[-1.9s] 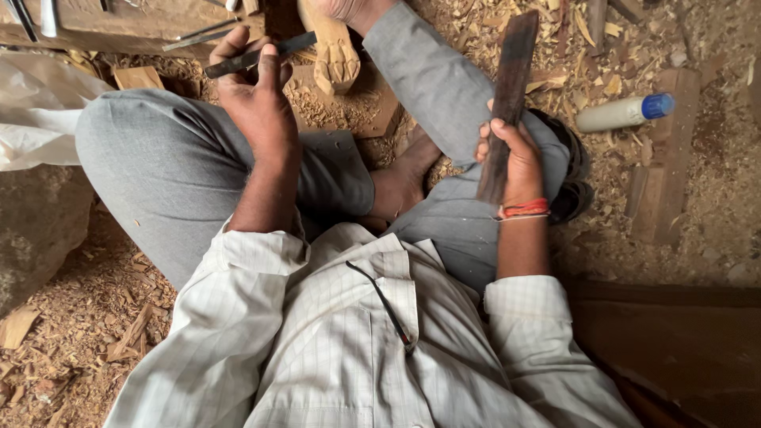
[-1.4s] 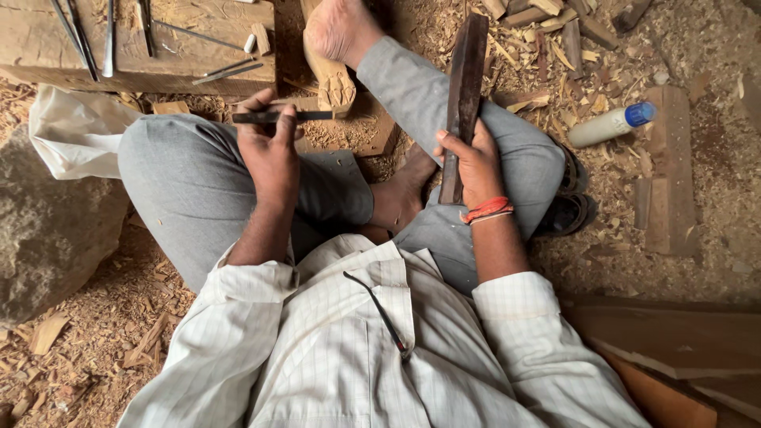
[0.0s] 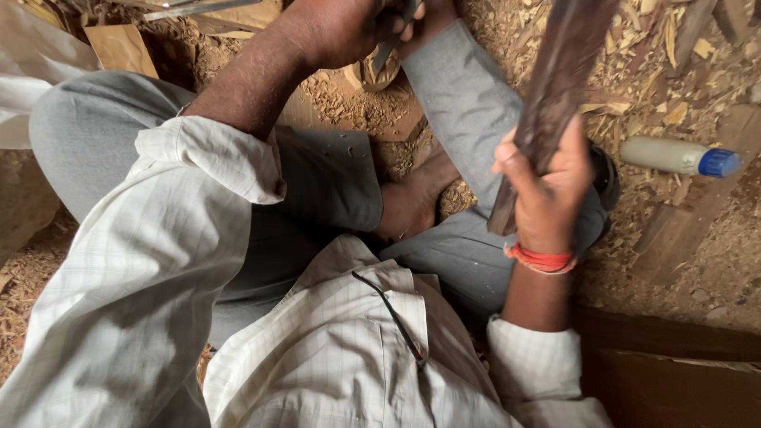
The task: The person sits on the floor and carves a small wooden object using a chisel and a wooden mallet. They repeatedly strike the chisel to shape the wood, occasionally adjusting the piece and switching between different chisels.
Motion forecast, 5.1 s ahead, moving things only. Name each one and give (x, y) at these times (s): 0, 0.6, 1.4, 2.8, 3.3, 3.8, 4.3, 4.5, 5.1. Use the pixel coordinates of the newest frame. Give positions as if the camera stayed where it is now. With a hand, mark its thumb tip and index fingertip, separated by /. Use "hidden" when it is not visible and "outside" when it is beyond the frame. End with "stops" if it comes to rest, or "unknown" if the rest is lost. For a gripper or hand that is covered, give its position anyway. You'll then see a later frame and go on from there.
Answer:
dark wooden mallet stick: (551, 107) (516, 61) (525, 71) (496, 76) (463, 74) (518, 86) (489, 87) (534, 95) (548, 90)
wide flat dark chisel: (395, 33) (394, 35) (394, 38) (406, 37) (404, 45) (405, 44) (369, 27) (327, 26) (348, 26)
right hand: (506, 143)/(539, 100) (498, 97)/(554, 10) (483, 101)/(540, 20) (470, 131)/(535, 73) (468, 137)/(525, 87) (466, 141)/(536, 96) (463, 158)/(517, 114) (494, 149)/(552, 111) (499, 114)/(531, 65)

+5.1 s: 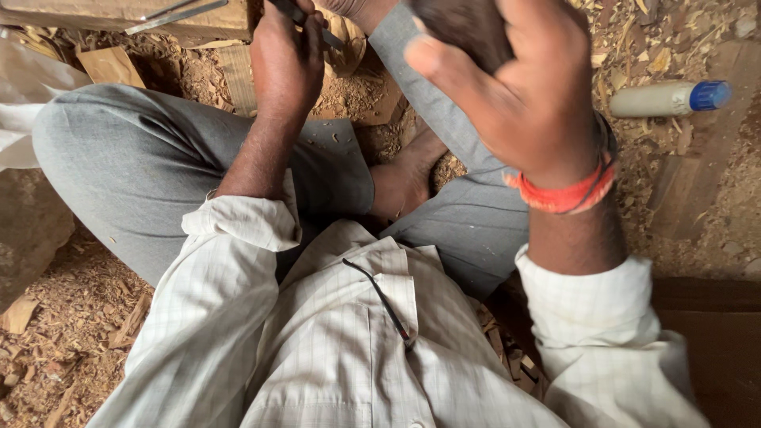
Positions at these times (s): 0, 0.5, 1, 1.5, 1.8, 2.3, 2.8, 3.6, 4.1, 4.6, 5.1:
dark wooden mallet stick: (464, 26) (321, 18) (400, 24) (341, 33) (322, 27) (394, 40) (408, 49) (518, 70) (529, 43) outside outside
wide flat dark chisel: (307, 21) (327, 51) (315, 25) (317, 38) (317, 46) (318, 58) (318, 54) (320, 18) outside outside (373, 3)
left hand: (312, 14)/(303, 11) (326, 42)/(310, 23) (330, 38)/(317, 17) (341, 60)/(329, 50) (339, 65)/(328, 60) (335, 60)/(324, 36) (332, 57)/(322, 31) (340, 33)/(333, 20) (369, 3)/outside (372, 8)/outside (365, 8)/outside
right hand: (422, 60)/(442, 5) (377, 55)/outside (401, 54)/(413, 19) (390, 80)/(380, 16) (405, 88)/(393, 19) (433, 98)/(454, 31) (434, 96)/(459, 35) (496, 82)/(505, 62) (503, 82)/(510, 64) (482, 26)/outside (453, 43)/outside

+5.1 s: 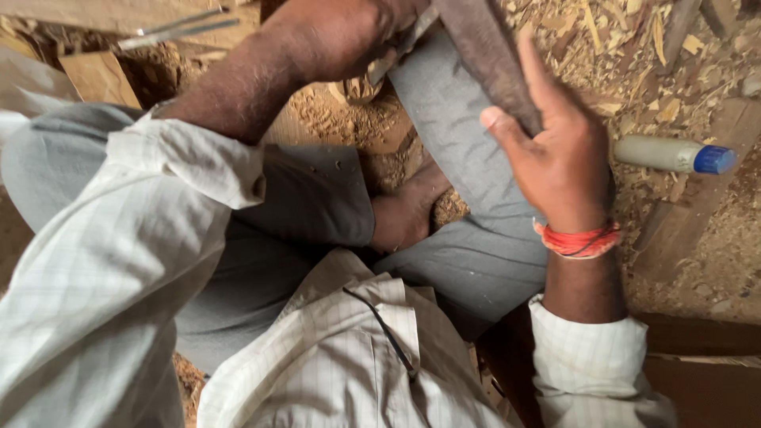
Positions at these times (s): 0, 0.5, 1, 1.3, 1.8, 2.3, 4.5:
dark wooden mallet stick: (490, 57) (530, 73) (546, 77) (512, 77) (531, 90) (541, 93) (479, 116)
wide flat dark chisel: (403, 44) (410, 38) (406, 53) (403, 62) (401, 70) (353, 36) hidden
left hand: (395, 48)/(406, 21) (385, 50)/(391, 29) (390, 54)/(391, 33) (392, 60)/(399, 45) (393, 69)/(400, 55) (368, 34)/(363, 29) unknown
right hand: (491, 110)/(546, 31) (497, 125)/(556, 63) (501, 125)/(570, 70) (486, 132)/(558, 75) (489, 147)/(567, 102) (495, 146)/(556, 109) (469, 135)/(492, 86)

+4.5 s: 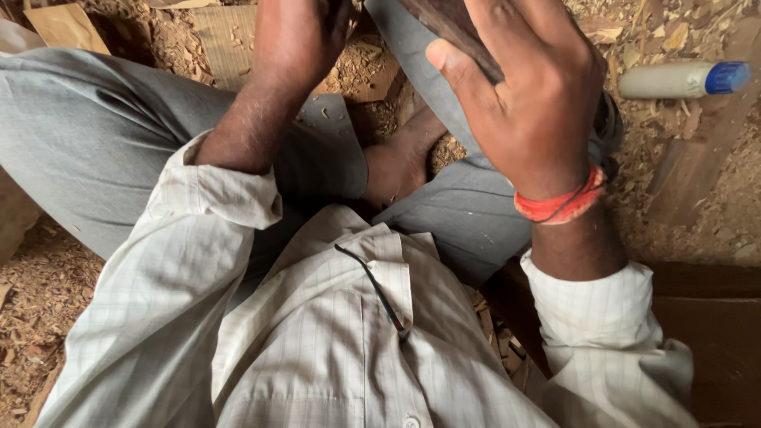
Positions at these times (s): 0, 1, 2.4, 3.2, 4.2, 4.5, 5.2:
dark wooden mallet stick: (452, 30) (477, 102) (536, 56) (501, 46) (551, 96) (550, 89) (513, 79)
wide flat dark chisel: hidden (364, 59) outside stops
slim silver gouge chisel: hidden hidden outside outside (254, 1) outside outside
carved wooden paw: outside outside outside outside (287, 6) (295, 3) (295, 3)
right hand: (444, 57)/outside (486, 99)/(523, 81) (511, 70)/(512, 64) (475, 70)/(478, 74) (509, 121)/(525, 87) (503, 115)/(508, 111) (473, 119)/(538, 69)

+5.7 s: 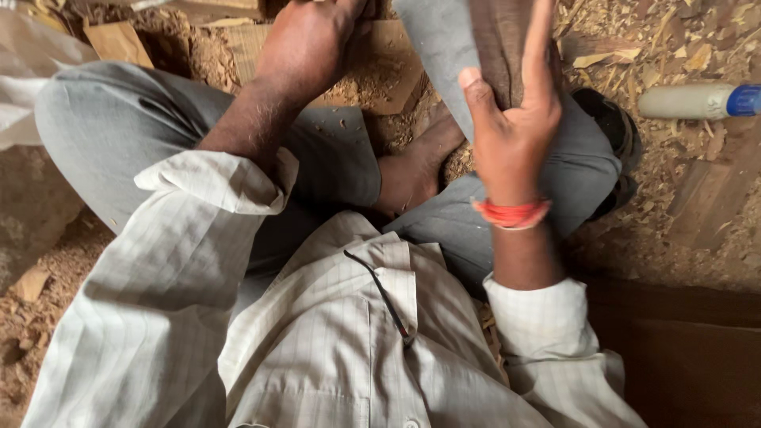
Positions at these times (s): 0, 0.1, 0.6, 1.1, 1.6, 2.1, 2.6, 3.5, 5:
dark wooden mallet stick: (505, 53) (459, 38) (486, 50) (529, 80) (511, 75) (506, 78) (391, 155) (321, 229) (337, 179)
wide flat dark chisel: outside outside outside outside outside outside (363, 88) (374, 87) (372, 87)
slim silver gouge chisel: (371, 2) (372, 1) outside outside outside stops
left hand: (356, 29)/outside (358, 31)/outside (351, 15)/outside outside outside outside (326, 128)/(338, 120) (333, 132)/(344, 120) (324, 131)/(338, 129)
right hand: (460, 74)/(519, 2) (460, 79)/outside (465, 111)/(508, 44) (525, 109)/(518, 92) (502, 103)/(504, 71) (494, 108)/(503, 67) (420, 160)/(436, 132) (372, 219)/(371, 184) (375, 189)/(388, 168)

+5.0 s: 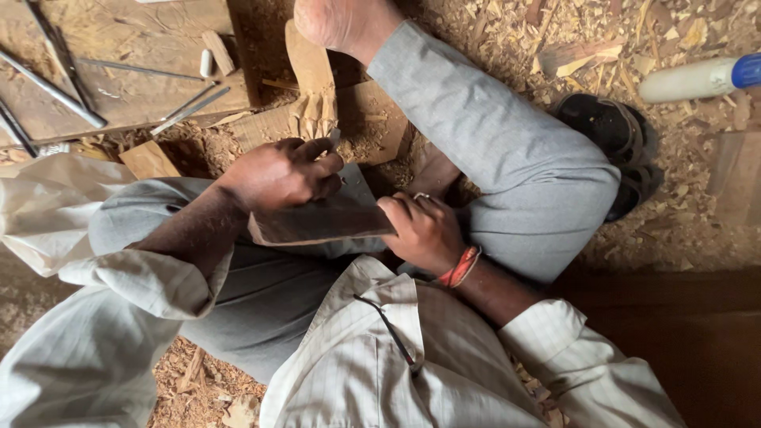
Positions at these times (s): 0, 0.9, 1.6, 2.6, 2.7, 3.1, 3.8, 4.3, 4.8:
dark wooden mallet stick: (339, 222) (337, 253) (347, 199) (500, 62) (434, 53) (427, 50) (413, 55) (498, 61) (418, 68)
wide flat dark chisel: (331, 147) (333, 134) hidden (338, 74) (337, 70) (336, 71) (335, 79) (344, 72) (338, 85)
left hand: (320, 181)/(334, 176) (325, 175)/(337, 169) (333, 162)/(338, 141) (351, 72)/(351, 59) (351, 73)/(351, 61) (350, 68)/(350, 58) (349, 78)/(351, 64) (352, 80)/(356, 65) (351, 88)/(357, 69)
right hand: (377, 224)/(385, 203) (379, 224)/(384, 207) (375, 210)/(393, 193) (461, 79)/(480, 33) (445, 87)/(460, 25) (434, 86)/(449, 15) (433, 94)/(445, 22) (457, 79)/(482, 31) (423, 124)/(445, 57)

